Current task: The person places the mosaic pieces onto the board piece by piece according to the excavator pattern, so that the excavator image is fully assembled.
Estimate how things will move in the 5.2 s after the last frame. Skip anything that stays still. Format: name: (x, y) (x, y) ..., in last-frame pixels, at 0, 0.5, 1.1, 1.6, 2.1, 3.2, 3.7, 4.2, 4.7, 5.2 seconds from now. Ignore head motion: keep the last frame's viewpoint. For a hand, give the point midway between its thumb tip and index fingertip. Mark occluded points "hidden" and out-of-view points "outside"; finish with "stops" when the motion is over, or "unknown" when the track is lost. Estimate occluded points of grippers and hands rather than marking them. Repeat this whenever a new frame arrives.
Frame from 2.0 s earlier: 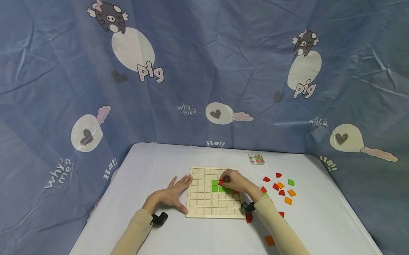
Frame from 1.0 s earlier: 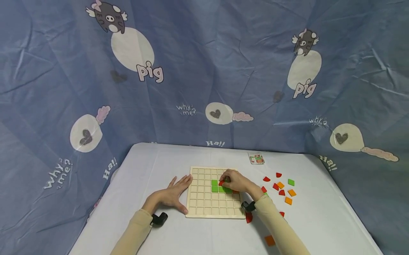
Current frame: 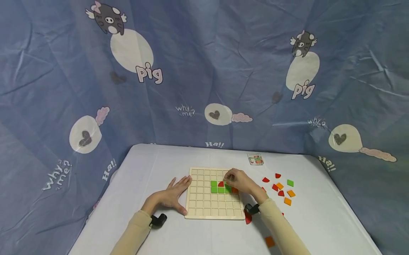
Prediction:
red quarter-circle tile: (266, 180) hidden hidden (260, 180) (261, 181) (228, 189) (214, 196) stops
right hand: (221, 180) (252, 178) (258, 180) (258, 178) (255, 181) (224, 189) (209, 197) (210, 198) (209, 198) (227, 195)

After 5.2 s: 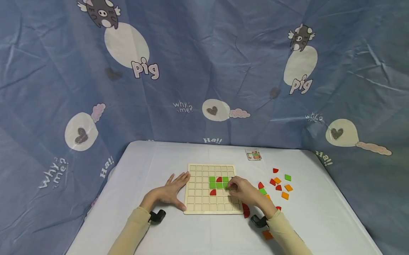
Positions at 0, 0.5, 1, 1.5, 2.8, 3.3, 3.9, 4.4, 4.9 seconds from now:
orange square tile: (254, 191) (254, 191) (253, 190) (229, 189) (220, 192) stops
right hand: (225, 191) (248, 193) (249, 192) (225, 190) (216, 192) (216, 192) (216, 193) (253, 177) (273, 180)

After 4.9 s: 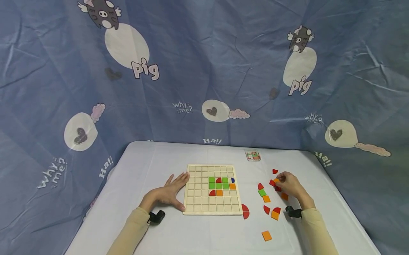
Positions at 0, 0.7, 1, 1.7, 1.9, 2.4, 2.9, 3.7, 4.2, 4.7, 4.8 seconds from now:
orange square tile: (277, 181) (267, 178) (244, 184) (226, 193) stops
right hand: (272, 181) (261, 180) (240, 185) (222, 193) (222, 193) (223, 192) (240, 203) (239, 209) (237, 211) (241, 208) (242, 207)

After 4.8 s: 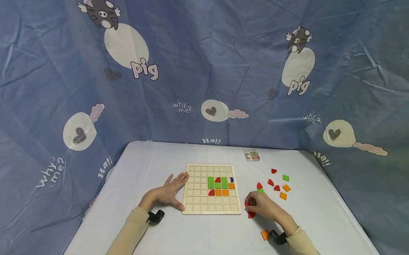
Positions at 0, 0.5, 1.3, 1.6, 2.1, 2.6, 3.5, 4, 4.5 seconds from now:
red quarter-circle tile: (247, 204) (247, 202) (234, 192) stops
red quarter-circle tile: (251, 215) (251, 215) (251, 215) (251, 215) (251, 215) (251, 215) (250, 210) (249, 207) (244, 200)
right hand: (241, 206) (242, 204) (228, 193) (227, 193) (227, 194) (235, 195) (243, 212) (244, 209) (240, 202)

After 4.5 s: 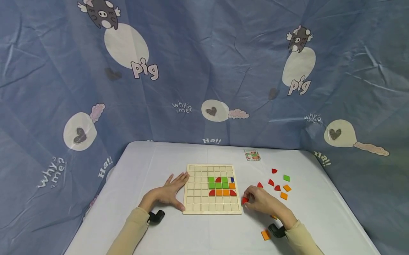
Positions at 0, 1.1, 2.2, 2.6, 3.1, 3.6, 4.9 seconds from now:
red quarter-circle tile: (245, 200) (233, 199) stops
orange square tile: (266, 234) (266, 234) (266, 234) (265, 235) (261, 227) (251, 216) (227, 200)
right hand: (240, 202) (230, 200) (260, 225) (262, 235) (256, 229) (246, 218) (223, 201)

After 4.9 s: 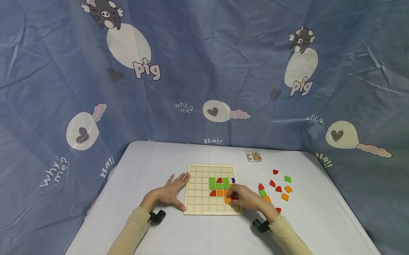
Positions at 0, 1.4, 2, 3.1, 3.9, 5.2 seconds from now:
orange square tile: (285, 197) (285, 197) (285, 197) (286, 197) (273, 194) (220, 200)
right hand: (224, 201) (222, 180) (224, 180) (281, 199) (268, 195) (216, 201)

